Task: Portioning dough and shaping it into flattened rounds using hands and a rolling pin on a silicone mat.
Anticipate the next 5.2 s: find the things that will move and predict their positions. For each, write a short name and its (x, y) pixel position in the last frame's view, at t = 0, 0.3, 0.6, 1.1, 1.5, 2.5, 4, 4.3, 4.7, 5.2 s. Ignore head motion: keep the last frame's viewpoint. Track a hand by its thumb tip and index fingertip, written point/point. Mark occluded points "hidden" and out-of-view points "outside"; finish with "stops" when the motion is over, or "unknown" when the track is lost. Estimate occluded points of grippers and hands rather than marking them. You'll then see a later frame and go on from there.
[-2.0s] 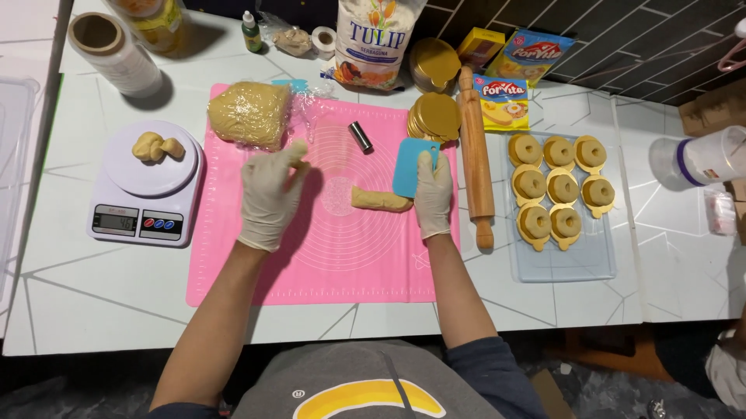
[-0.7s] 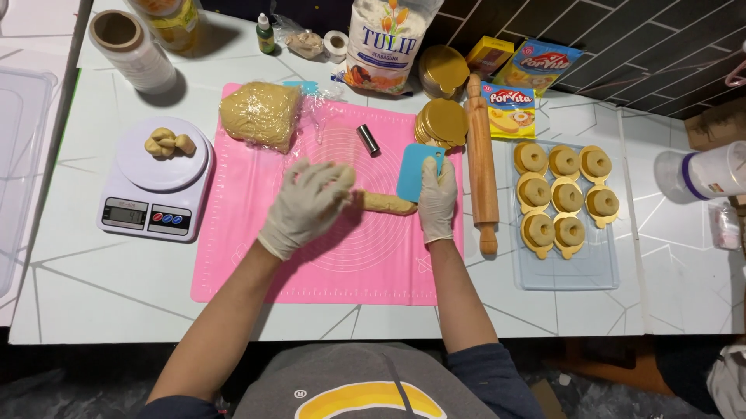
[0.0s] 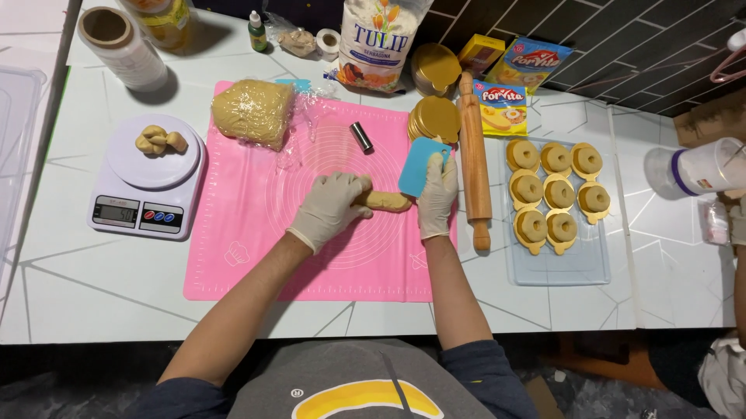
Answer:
blue plastic dough scraper: (421, 166) (423, 168) (387, 183) (432, 166) (419, 172) stops
dough log: (382, 200) (380, 199) (363, 196) (391, 201) (365, 162) (394, 178) (339, 114) (308, 103) (315, 106) (315, 106)
clear plastic wrap sheet: (280, 115) (280, 115) (280, 115) (280, 115) (280, 115) (285, 112) (283, 88) (276, 87) (279, 99) (284, 114)
left hand: (368, 215)/(369, 190) (352, 208)/(349, 196) (349, 206)/(343, 187) (385, 212)/(382, 193) (381, 164)/(372, 160) (303, 141)/(293, 149) (276, 87)/(269, 99) (277, 89)/(269, 92) (319, 112)/(308, 100) (350, 175)/(336, 179)
right hand: (435, 157)/(436, 153) (436, 158)/(438, 153) (383, 173)/(399, 159) (434, 155)/(453, 142) (421, 168)/(457, 143) (383, 178)/(372, 168) (312, 126)/(312, 134) (311, 119)/(312, 102) (305, 147)/(302, 145) (363, 196)/(354, 191)

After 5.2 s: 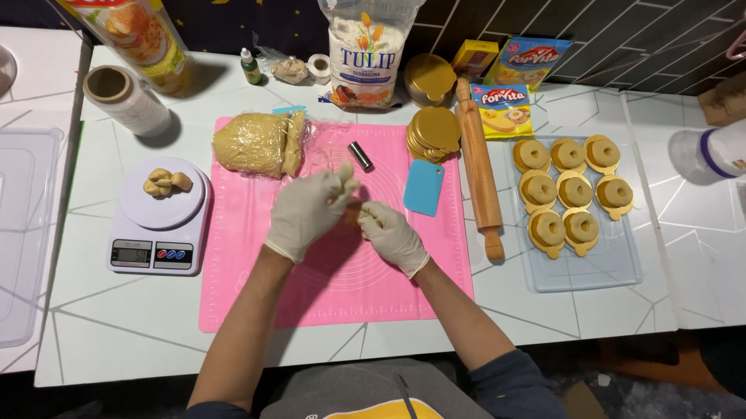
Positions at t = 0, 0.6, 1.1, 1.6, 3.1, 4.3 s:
small portion of dough: (167, 183) (167, 183) (164, 181) (210, 170) (341, 223) (342, 224)
left hand: (348, 199)/(335, 203) (313, 141)/(304, 121) (184, 158)/(143, 176) (217, 173)/(209, 161) (343, 241)/(336, 206) (341, 232)/(336, 216)
right hand: (363, 217)/(354, 213) (355, 215)/(345, 203) (358, 217)/(343, 204) (360, 215)/(346, 199) (349, 233)/(349, 219) (347, 223)/(340, 209)

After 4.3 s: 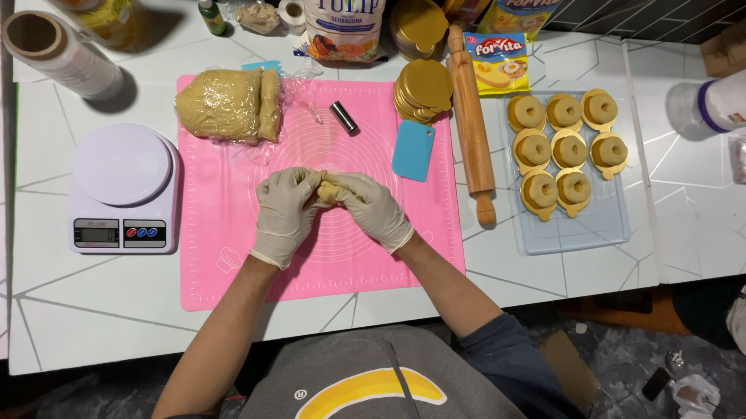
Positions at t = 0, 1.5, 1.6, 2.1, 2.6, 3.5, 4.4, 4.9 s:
small portion of dough: (328, 191) (330, 182) (329, 180) (331, 179) (330, 183) (340, 178) (334, 183) (331, 185)
left hand: (328, 200)/(322, 183) (329, 197)/(323, 170) (329, 188)/(325, 171) (322, 180)/(322, 166) (328, 197)/(323, 173) (349, 189)/(333, 156) (359, 186)/(348, 191) (343, 138)/(364, 110)
right hand: (333, 190)/(325, 176) (337, 199)/(336, 154) (328, 201)/(335, 157) (334, 195)/(335, 154) (334, 197)/(335, 166) (341, 182)/(343, 168) (372, 160)/(389, 123) (396, 153)/(404, 125)

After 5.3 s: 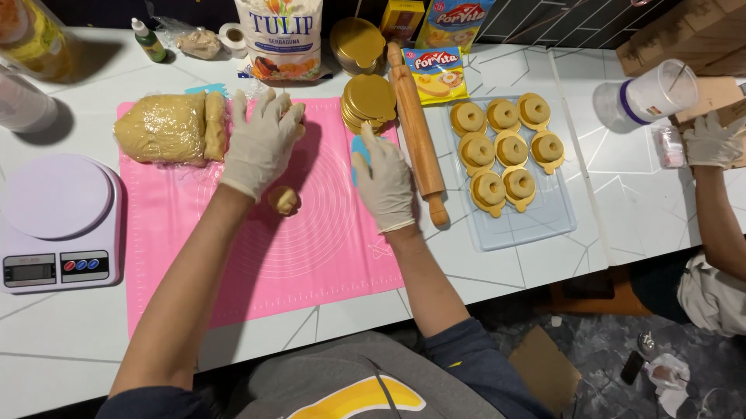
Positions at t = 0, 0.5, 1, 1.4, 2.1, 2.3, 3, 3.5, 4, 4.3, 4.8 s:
small portion of dough: (283, 200) (291, 198) (273, 201) (273, 201) (273, 201) (273, 201) (273, 201) (273, 201) (272, 190) (272, 194) (269, 199)
wooden rolling pin: (416, 134) (415, 126) (351, 116) (267, 195) (270, 209) (266, 191) (268, 187) (267, 190) (262, 178) (260, 167) (258, 174)
small metal cylinder cutter: (296, 126) (278, 119) stops
left hand: (303, 127)/(300, 107) (308, 215)/(300, 180) (234, 177)/(227, 153) (250, 187)/(241, 156) (254, 205)/(237, 200) (244, 174)/(229, 185) (236, 166)/(228, 174) (233, 164)/(223, 173) (275, 182)/(276, 179) (281, 215)/(284, 199) (282, 223)/(279, 216)
right hand: (355, 155)/(365, 127) (399, 156)/(442, 134) (364, 176)/(395, 134) (310, 213)/(301, 169) (307, 211)/(297, 183) (301, 172)/(294, 160) (300, 156)/(297, 134) (299, 167)/(294, 153) (296, 153)/(302, 149) (294, 134)/(301, 130) (289, 147)/(287, 123)

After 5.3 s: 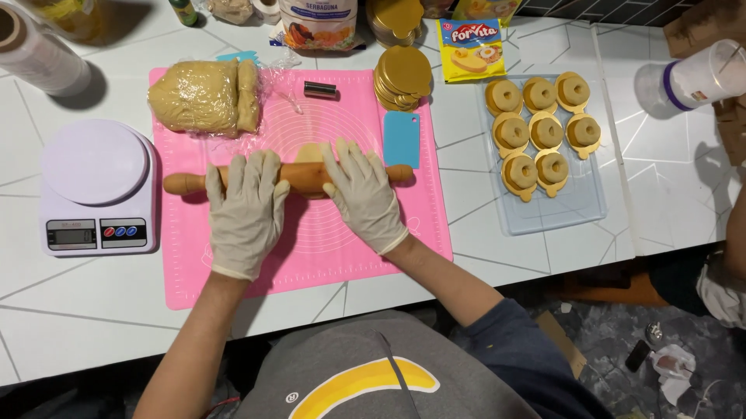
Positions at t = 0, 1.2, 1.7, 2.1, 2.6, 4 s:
small portion of dough: (310, 157) (310, 157) (310, 157) (310, 157) (310, 157) (322, 186)
wooden rolling pin: (291, 179) (296, 194) (301, 212) (295, 180) (300, 214) (292, 198)
left hand: (284, 183)/(272, 152) (291, 203)/(279, 169) (295, 222)/(283, 197) (284, 153)/(276, 123) (296, 221)/(278, 185) (325, 204)/(315, 169)
right hand: (324, 184)/(321, 149) (336, 197)/(337, 162) (337, 222)/(344, 187) (334, 151)/(331, 121) (333, 220)/(342, 180) (328, 192)/(331, 155)

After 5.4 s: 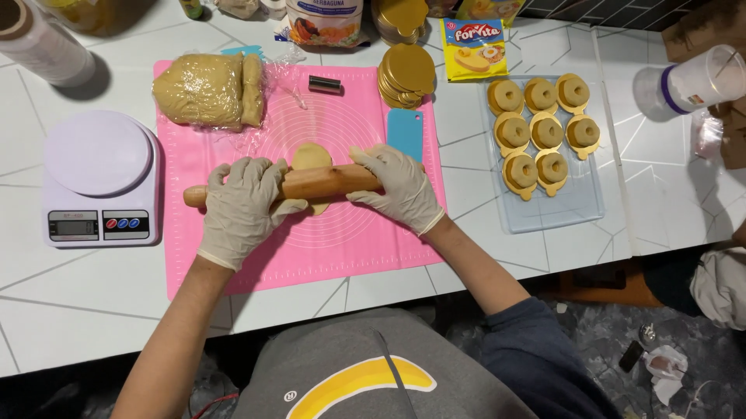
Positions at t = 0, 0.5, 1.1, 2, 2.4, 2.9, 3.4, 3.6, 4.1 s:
wooden rolling pin: (305, 185) (298, 135) (300, 149) (304, 169) (294, 131) (305, 186) (299, 167) (302, 186) (303, 194)
left hand: (301, 207)/(283, 166) (267, 89)/(241, 37) (279, 121)/(256, 71) (297, 182)/(280, 137) (276, 94)/(248, 44) (300, 215)/(284, 174) (282, 172)/(267, 138) (292, 199)/(277, 165) (287, 208)/(277, 173)
right hand: (346, 198)/(350, 152) (341, 85)/(338, 48) (340, 127)/(346, 85) (344, 183)/(353, 138) (328, 98)/(326, 59) (354, 205)/(351, 171) (334, 168)/(338, 135) (345, 192)/(346, 164) (349, 199)/(351, 171)

